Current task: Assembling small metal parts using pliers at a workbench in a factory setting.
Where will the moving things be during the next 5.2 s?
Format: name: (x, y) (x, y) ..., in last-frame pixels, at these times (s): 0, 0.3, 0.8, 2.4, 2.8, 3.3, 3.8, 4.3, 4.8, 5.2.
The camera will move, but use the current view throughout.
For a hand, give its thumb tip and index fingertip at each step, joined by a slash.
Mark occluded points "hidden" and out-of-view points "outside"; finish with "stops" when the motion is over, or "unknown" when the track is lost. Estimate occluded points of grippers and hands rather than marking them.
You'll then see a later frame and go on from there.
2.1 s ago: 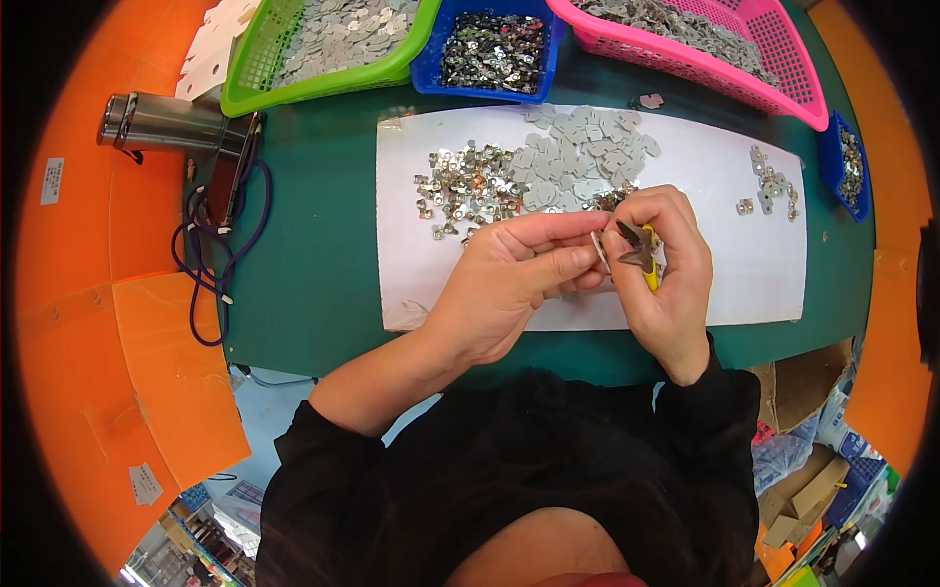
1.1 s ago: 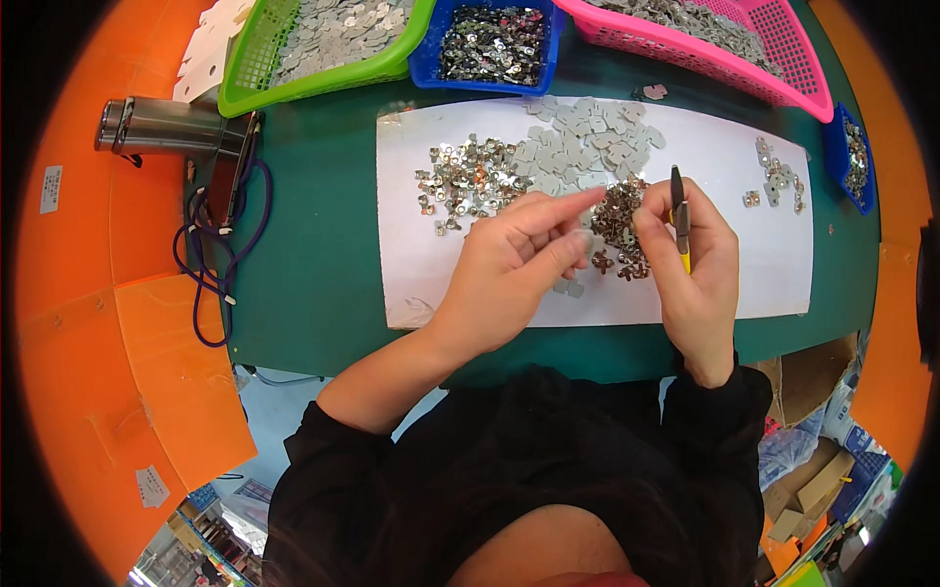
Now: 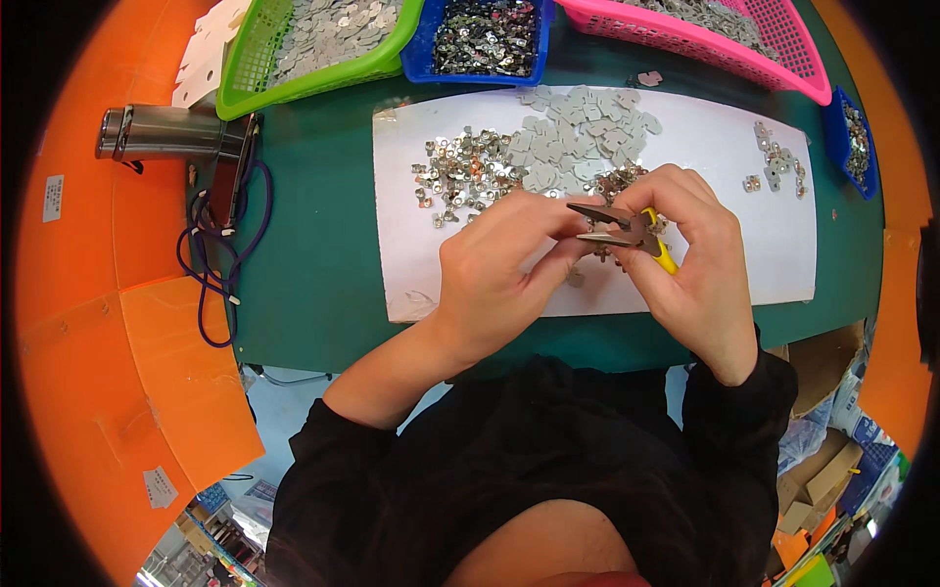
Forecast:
yellow-handled needle-nose pliers: (640, 232) (653, 263) (679, 244) (636, 239) (633, 231) (640, 244) (645, 268) (652, 279) (645, 280) (642, 273)
small flat grey plate: (589, 243) (592, 249) (597, 250) (557, 223) (557, 221) (570, 230) (587, 250) (591, 259) (587, 246) (583, 244)
left hand: (572, 239)/(591, 207) (568, 246)/(588, 225) (568, 247)/(589, 224) (547, 222)/(554, 238) (551, 222)/(561, 237) (563, 219)/(569, 242) (571, 240)/(572, 254) (574, 249)/(576, 259) stops
right hand: (629, 242)/(639, 219) (631, 270)/(633, 252) (701, 244)/(690, 206) (631, 248)/(662, 228) (637, 248)/(658, 228) (648, 251)/(670, 234) (631, 290)/(656, 281) (637, 299)/(665, 289) (629, 293)/(655, 294) (627, 293)/(651, 289)

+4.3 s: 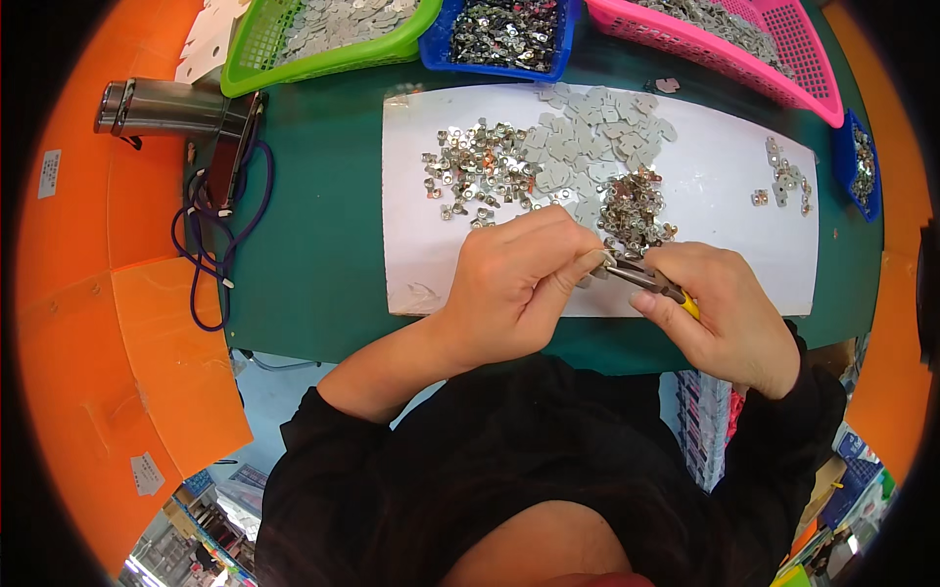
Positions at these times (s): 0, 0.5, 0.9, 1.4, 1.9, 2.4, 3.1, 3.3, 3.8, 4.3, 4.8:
yellow-handled needle-nose pliers: (660, 285) (651, 285) (649, 278) (592, 334) (543, 332) (699, 297) (655, 302) (650, 302) (655, 303) (660, 288) (654, 282)
small flat grey plate: (602, 261) (597, 248) (594, 246) (531, 338) (452, 235) (577, 237) (603, 252) (600, 258) (582, 257) (570, 290) (575, 292)
small shiny metal clip: hidden hidden hidden hidden hidden hidden hidden hidden (594, 266) (585, 286) (589, 284)
left hand: (586, 250)/(587, 260) (580, 245)/(583, 258) (586, 248)/(583, 257) (515, 331)/(514, 339) (427, 229)/(451, 240) (541, 217)/(566, 255) (583, 235)/(602, 264) (581, 248)/(602, 261) (581, 264)/(589, 250) (573, 291)/(575, 273) (574, 284)/(572, 262)
right hand: (644, 304)/(671, 296) (635, 297)/(659, 300) (633, 297)/(656, 295) (601, 346)/(611, 326) (562, 323)/(550, 283) (607, 273)/(622, 274) (613, 250)/(620, 239) (600, 262)/(608, 241) (592, 284)/(597, 255) (657, 282)/(656, 241) (650, 265)/(658, 238)

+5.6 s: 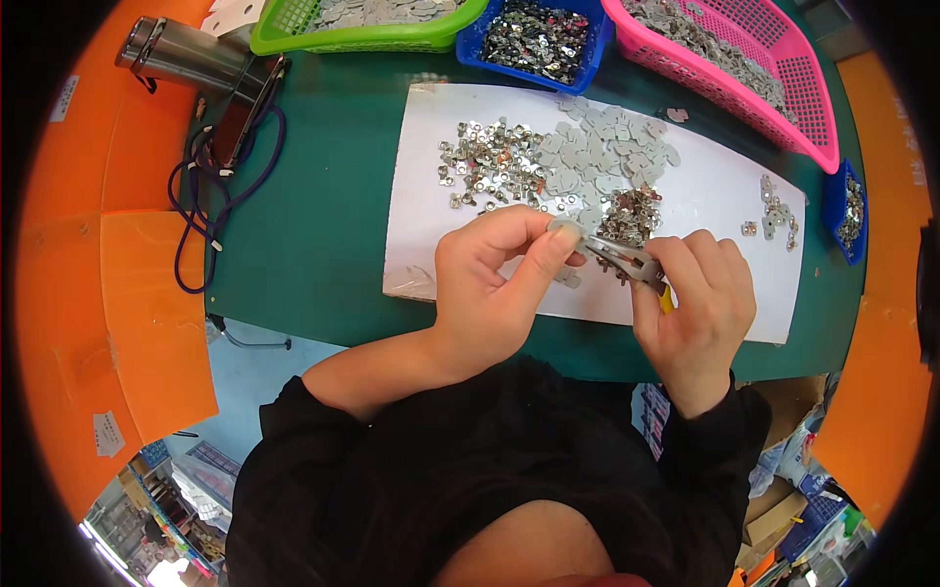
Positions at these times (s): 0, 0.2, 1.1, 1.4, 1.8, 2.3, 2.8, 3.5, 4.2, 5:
yellow-handled needle-nose pliers: (645, 269) (642, 259) (637, 292) (636, 294) (633, 295) (627, 289) (747, 260) (815, 290) (820, 297) (671, 257)
small flat grey plate: (566, 232) (566, 223) (586, 252) (582, 252) (575, 255) (573, 246) (733, 207) stops
left hand: (568, 240)/(577, 246) (570, 229)/(579, 237) (577, 256)/(577, 261) (574, 256)/(573, 263) (573, 260)/(573, 262) (572, 254)/(570, 260) (566, 232)/(584, 195) (546, 220)/(566, 204) (565, 229)/(587, 217) (562, 236)/(568, 233)
right hand: (652, 272)/(659, 258) (660, 267)/(663, 252) (612, 301)/(631, 308) (611, 304)/(629, 311) (608, 307)/(629, 311) (610, 307)/(625, 304) (735, 259)/(745, 276) (815, 273)/(811, 261) (809, 276)/(815, 267) (664, 256)/(667, 244)

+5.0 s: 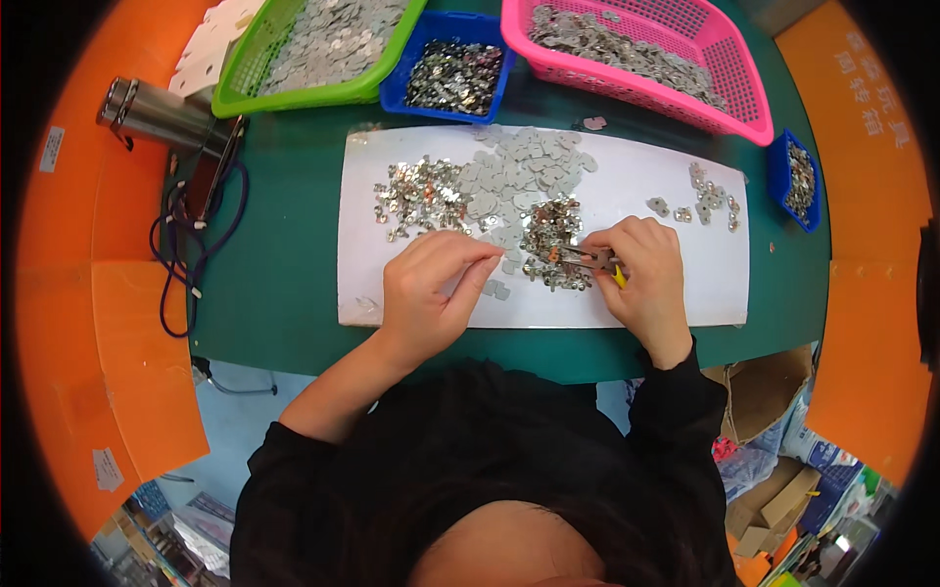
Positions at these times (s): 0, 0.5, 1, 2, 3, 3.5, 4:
yellow-handled needle-nose pliers: (604, 260) (643, 257) (641, 236) (634, 250) (610, 280) (605, 291) (594, 305)
small flat grey plate: hidden hidden (516, 238) (551, 249) (530, 293) (523, 282) (519, 296)
small shiny metal clip: hidden (602, 250) (589, 248) (565, 251) (541, 290) (529, 282) (522, 292)
left hand: (486, 255)/(490, 252) (510, 252)/(508, 224) (513, 245)/(508, 230) (535, 256)/(546, 202) (512, 271)/(534, 254) (516, 286)/(524, 253) (503, 294)/(511, 271)
right hand: (598, 260)/(596, 248) (602, 262)/(602, 250) (595, 258)/(589, 241) (566, 263)/(574, 248) (534, 296)/(545, 267) (535, 284)/(537, 269) (523, 305)/(525, 282)

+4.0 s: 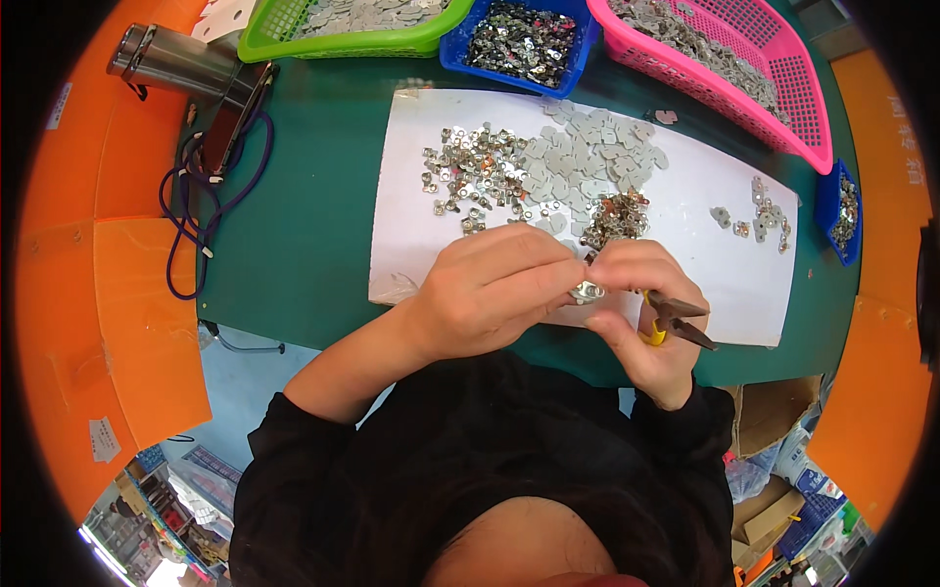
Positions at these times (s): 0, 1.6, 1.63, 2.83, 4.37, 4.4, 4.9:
yellow-handled needle-nose pliers: (664, 316) (635, 280) (634, 285) (638, 264) (624, 297) stops
small flat grey plate: (585, 295) (565, 267) (565, 266) (549, 238) (564, 277) stops
small shiny metal clip: (589, 291) (572, 260) (571, 260) hidden (571, 276) stops
left hand: (565, 288)/(582, 266) (549, 261)/(558, 247) (548, 260)/(557, 247) (536, 241)/(542, 257) (550, 265)/(548, 269) stops
right hand: (585, 304)/(597, 281) (609, 299)/(650, 267) (608, 301)/(650, 268) (611, 285)/(645, 261) (617, 314)/(639, 308) (614, 317)/(637, 313) (615, 316)/(644, 314)

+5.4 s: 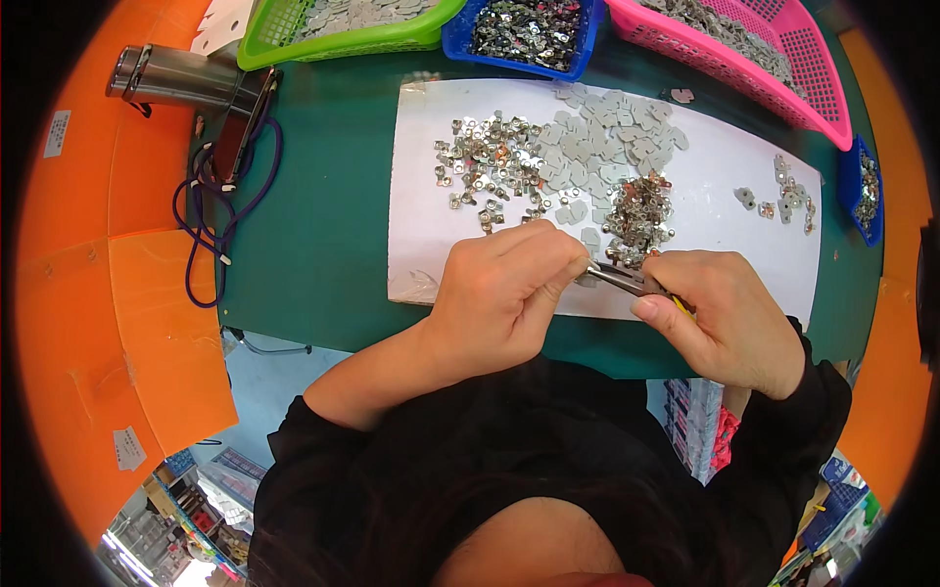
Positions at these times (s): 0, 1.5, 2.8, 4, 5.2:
yellow-handled needle-nose pliers: (649, 288) (626, 300) (599, 240) (636, 246) (612, 307)
small flat grey plate: (586, 271) (568, 279) (452, 209) (556, 211) (576, 240)
left hand: (574, 259)/(574, 266) (551, 275)/(555, 289) (418, 203)/(447, 220) (516, 208)/(554, 216) (548, 225)/(577, 249)
right hand: (644, 308)/(674, 303) (620, 320)/(656, 319) (602, 239)/(593, 213) (598, 217)/(602, 207) (606, 257)/(598, 233)

